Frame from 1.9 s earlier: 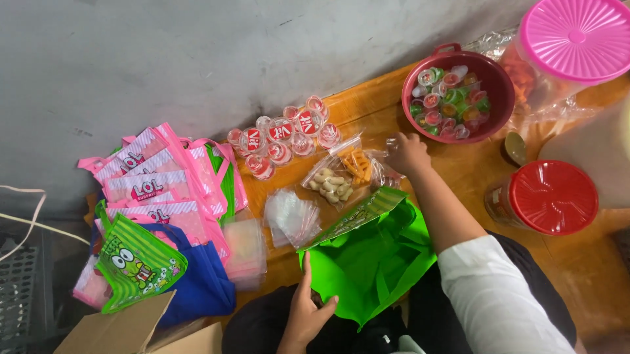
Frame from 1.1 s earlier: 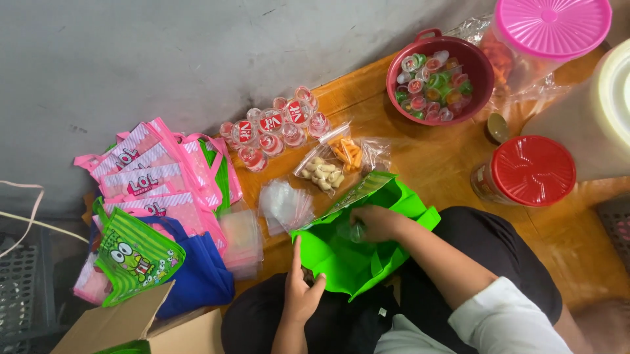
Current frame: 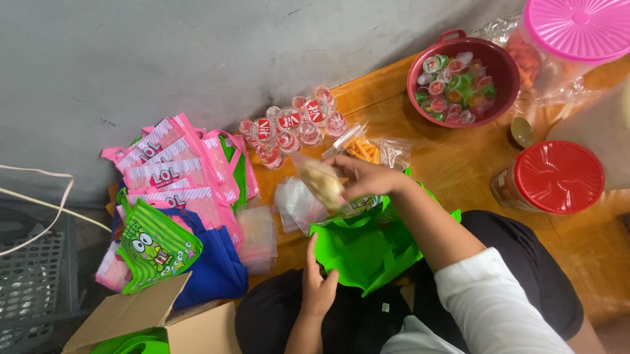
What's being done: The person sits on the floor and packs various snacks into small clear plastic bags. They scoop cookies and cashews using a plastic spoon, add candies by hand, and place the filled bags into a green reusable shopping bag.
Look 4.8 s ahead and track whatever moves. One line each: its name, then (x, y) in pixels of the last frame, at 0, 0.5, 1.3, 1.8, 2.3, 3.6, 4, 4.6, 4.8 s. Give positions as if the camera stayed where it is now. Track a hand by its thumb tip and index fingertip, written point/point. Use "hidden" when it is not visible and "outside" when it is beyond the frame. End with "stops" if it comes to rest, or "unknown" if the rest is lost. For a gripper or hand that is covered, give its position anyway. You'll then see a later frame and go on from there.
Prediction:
green frog-print tote bag: (369, 241) (376, 238) (364, 244) (374, 241) (373, 240) (375, 241) (395, 239) (388, 246) (388, 244)
clear bag of pale snacks: (321, 182) (339, 234) (341, 232) (343, 230) (343, 230) (343, 230) hidden hidden hidden
clear bag of orange snacks: (361, 149) (361, 149) (351, 145) (356, 244) (367, 249) (367, 249) (367, 249) hidden hidden
left hand: (332, 271)/(316, 234) (327, 276)/(314, 241) (331, 275)/(313, 237) (328, 276)/(309, 239) (327, 275)/(308, 240) (327, 272)/(306, 241) (362, 224)/(357, 199) (380, 246)/(386, 239) (390, 250)/(393, 243)
right hand: (340, 203)/(321, 173) (343, 229)/(341, 218) (349, 172)/(346, 168) (381, 259)/(363, 235) (405, 149)/(412, 135) (388, 226)/(383, 226) (423, 265)/(417, 259) (397, 241)/(393, 235) (398, 241)/(396, 239)

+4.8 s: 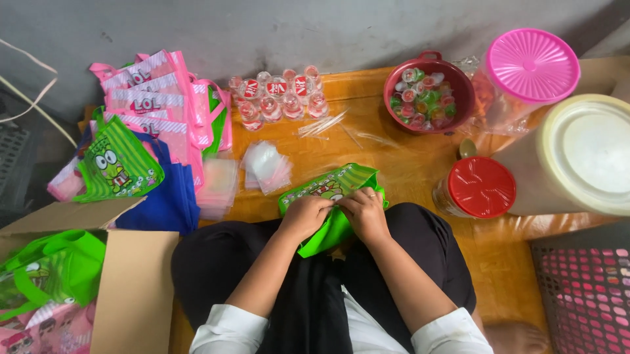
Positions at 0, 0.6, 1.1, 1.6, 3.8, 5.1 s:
green frog-print tote bag: (331, 205) (315, 219) outside outside hidden hidden
large white plastic snack tub: (561, 165) hidden hidden hidden (529, 127) (324, 246)
round cream plastic lid: (594, 153) hidden hidden hidden (534, 113) (323, 247)
left hand: (330, 208)/(335, 205) (298, 197)/(293, 205) outside outside (197, 211)/(178, 196) (268, 178)/(279, 171)
right hand: (340, 205)/(338, 202) (386, 194)/(381, 187) (381, 188)/(376, 182) (381, 186)/(373, 179) (532, 196)/(564, 163) (275, 187)/(292, 187)

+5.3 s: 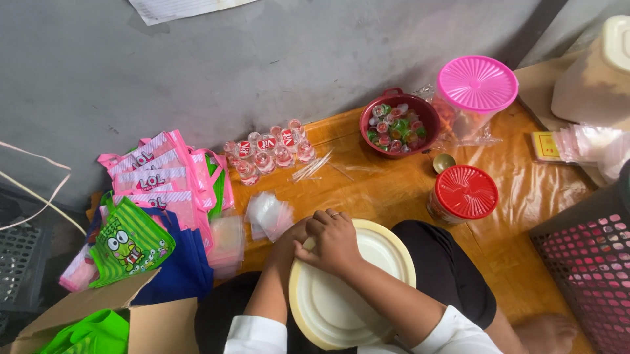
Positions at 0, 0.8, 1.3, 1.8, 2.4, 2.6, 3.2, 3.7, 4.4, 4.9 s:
large white plastic snack tub: (352, 285) (348, 272) (338, 247) stops
round cream plastic lid: (352, 285) (368, 289) (471, 277) (527, 286) (528, 296) stops
small clear zip bag: hidden hidden hidden (229, 232) (229, 231) (232, 237) (238, 237) (270, 269) (318, 290) (333, 285)
left hand: (305, 213)/(314, 207) (326, 219)/(337, 215) (305, 226)/(308, 225) (237, 247)/(229, 236) (238, 245)/(232, 245) (232, 254)/(232, 251) (229, 252)/(237, 242) (252, 278)/(264, 275) (296, 302)/(311, 288) (309, 318)/(314, 284)
right hand: (294, 245)/(312, 239) (307, 301)/(332, 265) (485, 288)/(478, 258) (499, 306)/(502, 292) (424, 250)/(425, 243) (424, 249)/(425, 244) (426, 253)/(428, 248) (421, 247)/(427, 240) (335, 295)/(337, 238) (371, 281)/(373, 237)

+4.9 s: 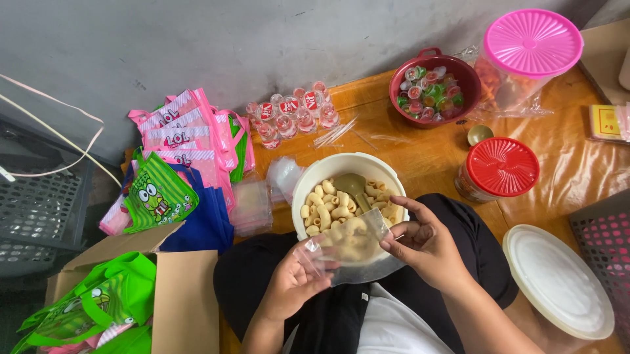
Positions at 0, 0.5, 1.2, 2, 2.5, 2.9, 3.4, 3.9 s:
small clear zip bag: (345, 246) (298, 228) (325, 240) (329, 250) (328, 268) (320, 286) (325, 305) (311, 278)
left hand: (318, 275)/(326, 244) (279, 246)/(284, 237) (324, 252)/(325, 243) (342, 292)/(324, 237) (346, 290)/(333, 235) (344, 318)/(328, 235) (341, 329)/(343, 296) (318, 305)/(321, 258)
right hand: (384, 244)/(391, 201) (437, 233)/(461, 198) (326, 252)/(329, 250) (344, 249)/(340, 254) (350, 255)/(345, 248) (331, 310)/(323, 302) (339, 337)/(328, 325) (351, 285)/(343, 263)

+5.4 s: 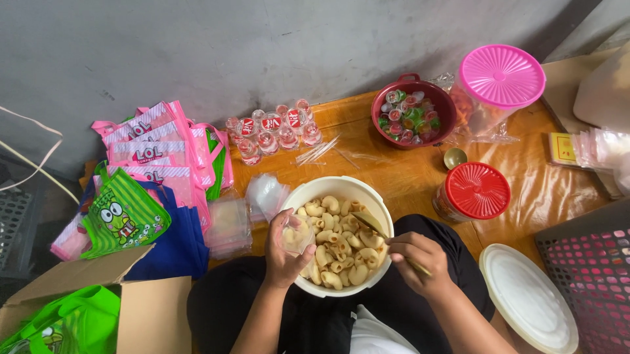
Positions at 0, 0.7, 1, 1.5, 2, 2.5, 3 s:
olive plastic scoop spoon: (388, 241) (398, 233) (403, 225) (359, 260) (366, 218) (392, 212) (387, 218)
small clear zip bag: (296, 236) (298, 237) (301, 239) (316, 241) (299, 234) stops
left hand: (313, 247)/(291, 211) (318, 251)/(293, 209) (321, 255)/(296, 212) (338, 257)/(310, 216) (304, 233)/(294, 208) (316, 249)/(295, 209) (321, 255)/(298, 209)
right hand: (393, 253)/(387, 250) (439, 216)/(422, 229) (460, 211)/(437, 225) (380, 325)/(377, 282) (362, 231)/(360, 227) (417, 201)/(405, 213) (428, 203)/(407, 213)

